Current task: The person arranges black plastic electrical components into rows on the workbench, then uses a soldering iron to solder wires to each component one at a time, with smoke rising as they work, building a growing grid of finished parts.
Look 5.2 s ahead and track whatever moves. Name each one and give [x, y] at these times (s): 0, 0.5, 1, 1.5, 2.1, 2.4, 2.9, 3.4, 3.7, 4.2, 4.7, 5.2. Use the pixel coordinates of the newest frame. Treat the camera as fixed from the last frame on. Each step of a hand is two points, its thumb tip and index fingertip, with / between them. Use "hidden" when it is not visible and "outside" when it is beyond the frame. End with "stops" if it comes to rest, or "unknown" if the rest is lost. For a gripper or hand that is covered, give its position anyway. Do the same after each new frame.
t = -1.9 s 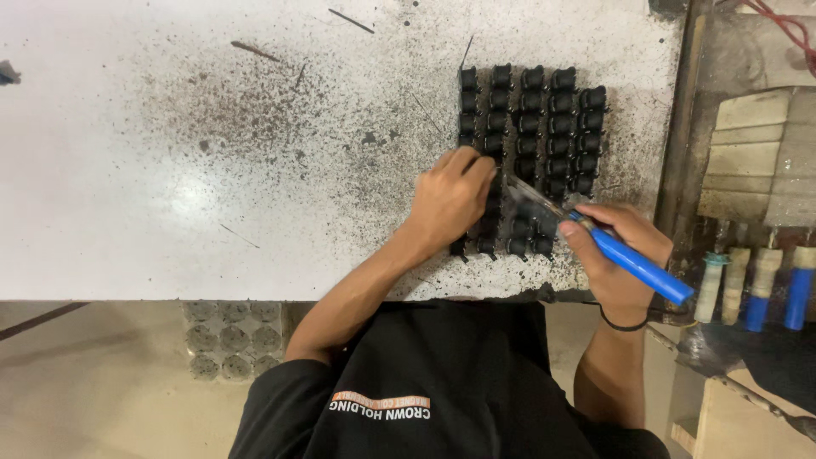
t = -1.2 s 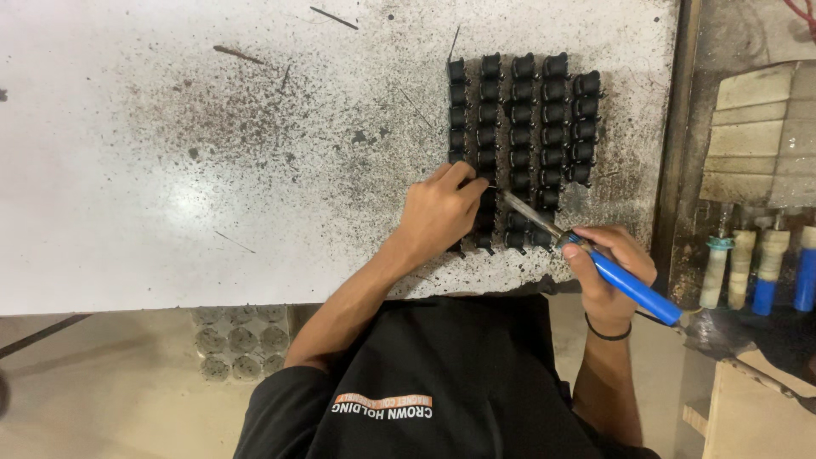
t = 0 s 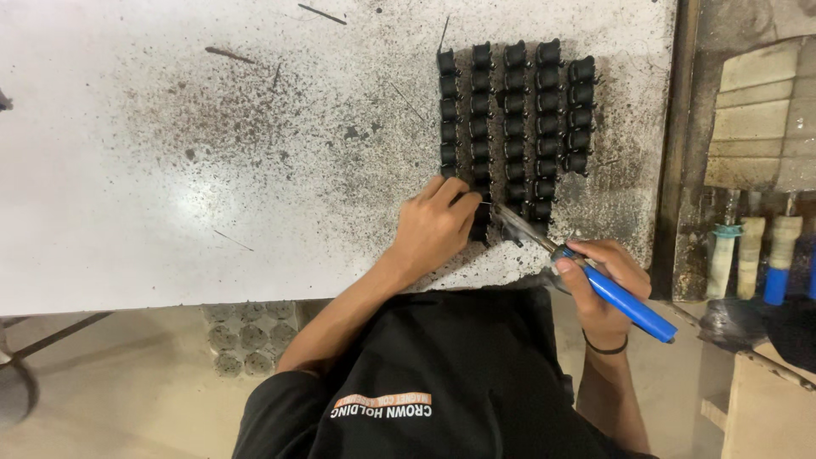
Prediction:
blue-handled soldering iron: [585, 272] [563, 273] [579, 295] [570, 297] [565, 293] [583, 308] [570, 327] [565, 327] [561, 327] [559, 322] [542, 329] [546, 332]
thin piece of solder wire: [485, 203] [481, 209] [478, 216] [487, 222] [486, 232] [485, 238] [484, 246] [473, 242] [467, 239] [455, 235] [454, 251] [456, 252]
left hand: [469, 209]/[475, 202] [473, 213]/[486, 198] [462, 224]/[471, 214] [470, 231]/[480, 221] [474, 235]/[484, 219] [455, 239]/[461, 223] [465, 257]/[478, 244] [468, 256]/[479, 246] [470, 260]/[484, 243] [430, 245]/[447, 228] [440, 263]/[448, 253] [445, 258]/[448, 246]
right hand: [559, 259]/[575, 242] [536, 263]/[556, 243] [556, 283]/[571, 267] [544, 285]/[561, 268] [537, 284]/[556, 264] [557, 295]/[574, 279] [543, 316]/[562, 301] [537, 314]/[556, 299] [533, 309]/[553, 295] [541, 311]/[555, 297] [517, 318]/[533, 303] [516, 320]/[535, 301]

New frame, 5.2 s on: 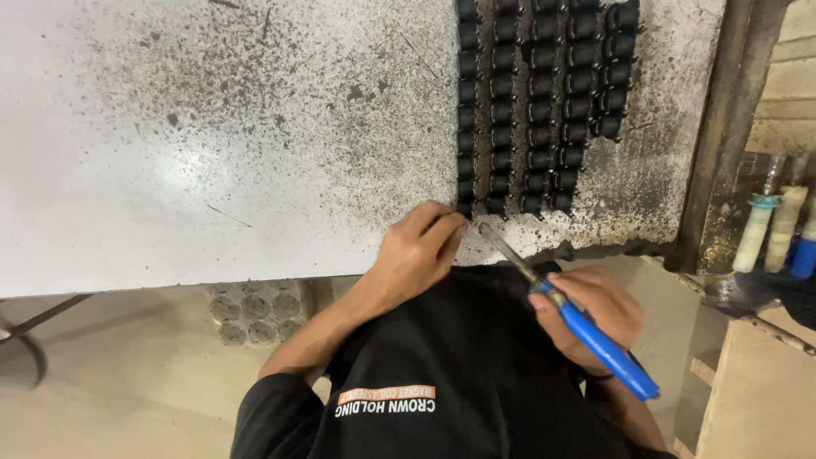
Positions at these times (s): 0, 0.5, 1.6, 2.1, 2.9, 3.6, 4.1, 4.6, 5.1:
blue-handled soldering iron: [565, 307] [566, 285] [575, 259] [538, 262] [579, 228] [545, 233] [600, 209] [580, 203] [544, 208]
thin piece of solder wire: [469, 223] [468, 201] [469, 175] [472, 167] [476, 154] [479, 137] [482, 121] [478, 125] [478, 115]
left hand: [457, 229]/[461, 217] [451, 213]/[461, 199] [450, 189]/[463, 169] [467, 187]/[472, 177] [452, 166]/[465, 153] [461, 170]/[470, 156] [437, 149]/[455, 130] [454, 138]/[468, 127] [470, 142]/[476, 129]
right hand: [533, 294]/[554, 275] [542, 275]/[561, 259] [547, 249]/[567, 232] [515, 251]/[535, 231] [551, 214]/[569, 198] [519, 219]/[538, 201] [573, 194]/[588, 178] [556, 194]/[576, 175] [517, 196]/[539, 174]

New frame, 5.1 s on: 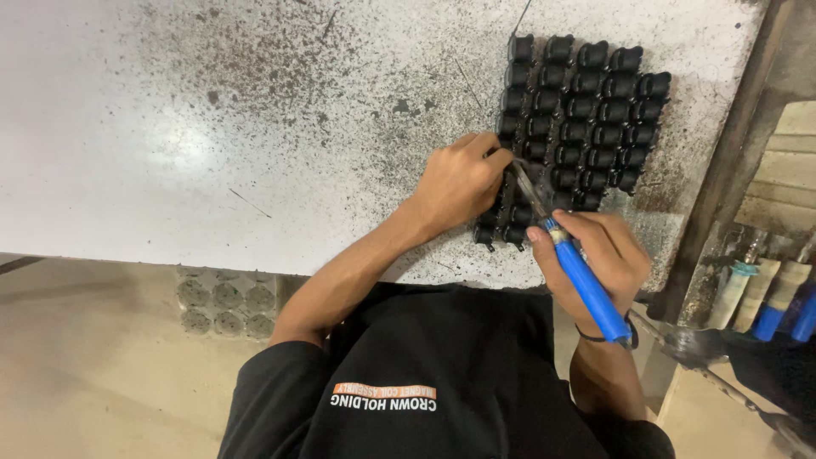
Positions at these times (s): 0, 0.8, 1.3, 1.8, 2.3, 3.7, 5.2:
blue-handled soldering iron: [562, 246] [602, 224] [571, 218] [616, 201] [615, 194] [625, 160] [638, 124]
thin piece of solder wire: [506, 149] [509, 134] [519, 101] [533, 52] [522, 113] [522, 84] [530, 54]
left hand: [494, 172]/[502, 161] [477, 144]/[499, 130] [497, 149]/[503, 140] [491, 91]/[512, 73] [494, 120]/[509, 110] [492, 94]/[509, 81] [498, 68]/[516, 49]
right hand: [537, 231]/[563, 215] [579, 210]/[599, 196] [544, 203]/[571, 185] [594, 185]/[608, 176] [588, 177]/[608, 163] [600, 146]/[619, 132] [608, 108]/[627, 92]

